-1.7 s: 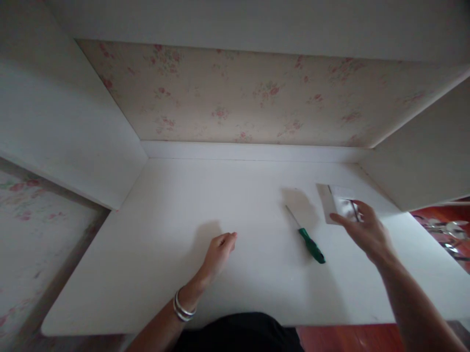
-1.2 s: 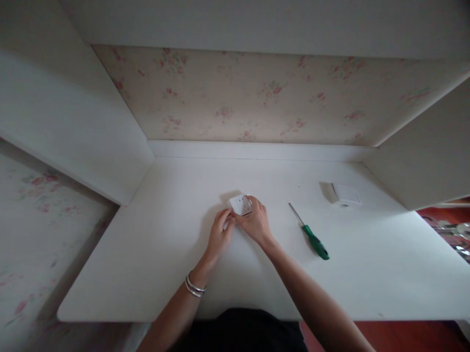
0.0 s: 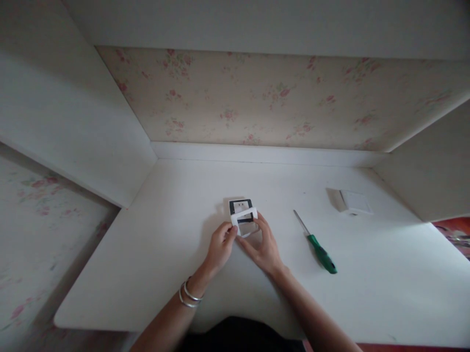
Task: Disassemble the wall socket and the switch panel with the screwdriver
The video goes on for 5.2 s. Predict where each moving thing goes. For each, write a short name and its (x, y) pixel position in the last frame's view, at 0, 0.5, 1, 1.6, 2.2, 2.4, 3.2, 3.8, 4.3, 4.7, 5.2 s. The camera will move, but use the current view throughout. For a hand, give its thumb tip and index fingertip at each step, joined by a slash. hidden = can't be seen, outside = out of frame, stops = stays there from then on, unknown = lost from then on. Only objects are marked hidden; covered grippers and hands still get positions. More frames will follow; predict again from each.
wall socket with dark rim: (241, 208) (241, 208) (241, 208) (241, 208) (249, 225) stops
white square socket cover frame: (246, 223) (199, 208) (179, 197) (179, 189) stops
green-handled screwdriver: (316, 244) (316, 244) (316, 244) (313, 241) (289, 224) (273, 214) (251, 204) (250, 202) (252, 201) (249, 201) (246, 202)
left hand: (237, 227)/(240, 232) (191, 209)/(195, 210) (171, 195)/(173, 197) (227, 216)/(217, 197) (252, 240)/(244, 211) stops
right hand: (244, 239)/(253, 220) (258, 232)/(260, 221) (275, 236)/(275, 230) (314, 255)/(321, 250) (306, 219)/(300, 215) (281, 207)/(279, 206) (245, 202)/(247, 190) (239, 201)/(242, 195) (240, 201)/(246, 193) (245, 198)/(242, 191) (239, 197)/(235, 195)

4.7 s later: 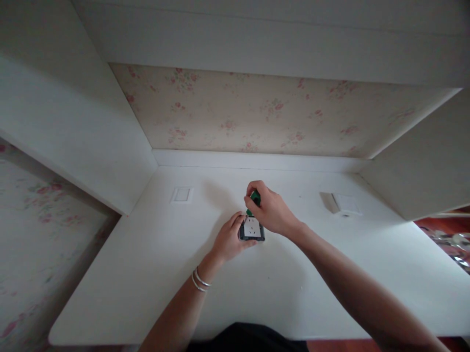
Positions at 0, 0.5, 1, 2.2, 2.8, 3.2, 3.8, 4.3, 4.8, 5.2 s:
right hand: (250, 199)/(247, 193) (245, 198)/(241, 197) (243, 199)/(244, 201) (246, 208)/(243, 203) (247, 204)/(241, 199) stops

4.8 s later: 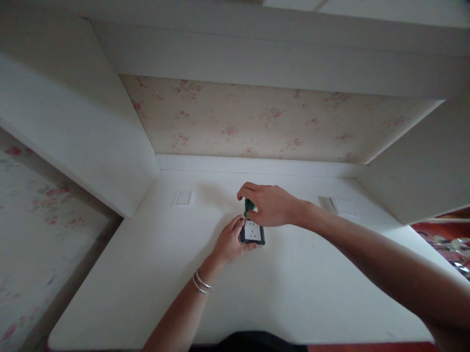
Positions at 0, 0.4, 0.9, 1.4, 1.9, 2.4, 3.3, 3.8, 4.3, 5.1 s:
green-handled screwdriver: (248, 207) (249, 207) (248, 208) (248, 210) (252, 209) (250, 212) (252, 211) (259, 213) (295, 225) (296, 225)
left hand: (256, 246)/(249, 218) (256, 246)/(249, 219) (254, 239)/(248, 219) (243, 230)/(245, 226) (249, 237)/(246, 225) (248, 235)/(246, 226) (243, 232)/(246, 228) (244, 232)/(247, 228) (245, 230)/(248, 228) (253, 244)/(248, 219)
right hand: (247, 208)/(240, 200) (246, 206)/(241, 200) (247, 210)/(238, 201) (247, 205)/(243, 203) (249, 209)/(242, 200) (249, 209)/(243, 206) (249, 212)/(243, 205) (265, 212)/(258, 210) (306, 224)/(302, 221) (305, 225)/(299, 223)

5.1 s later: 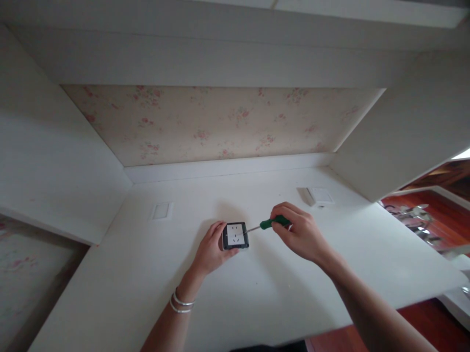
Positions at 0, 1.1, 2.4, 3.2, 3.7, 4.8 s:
green-handled screwdriver: (269, 224) (248, 220) (250, 214) (249, 214) (250, 216) (245, 215)
right hand: (277, 223)/(271, 222) (247, 212)/(246, 213) (246, 201)/(247, 205) (252, 190)/(251, 202) (252, 189)/(257, 206) (237, 193)/(246, 209)

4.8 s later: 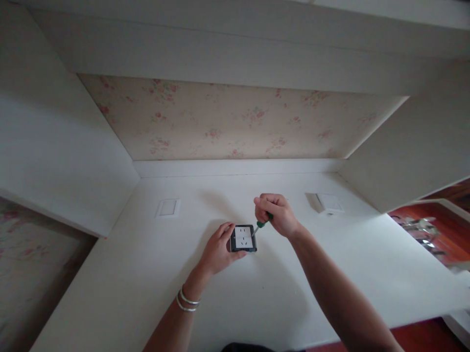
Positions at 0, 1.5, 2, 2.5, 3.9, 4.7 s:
green-handled screwdriver: (262, 221) (254, 226) (256, 226) (257, 219) stops
right hand: (255, 198)/(263, 215) (241, 209)/(247, 219) (242, 212)/(246, 220) (249, 209)/(261, 209) (259, 217)/(255, 215) (255, 214)/(251, 211)

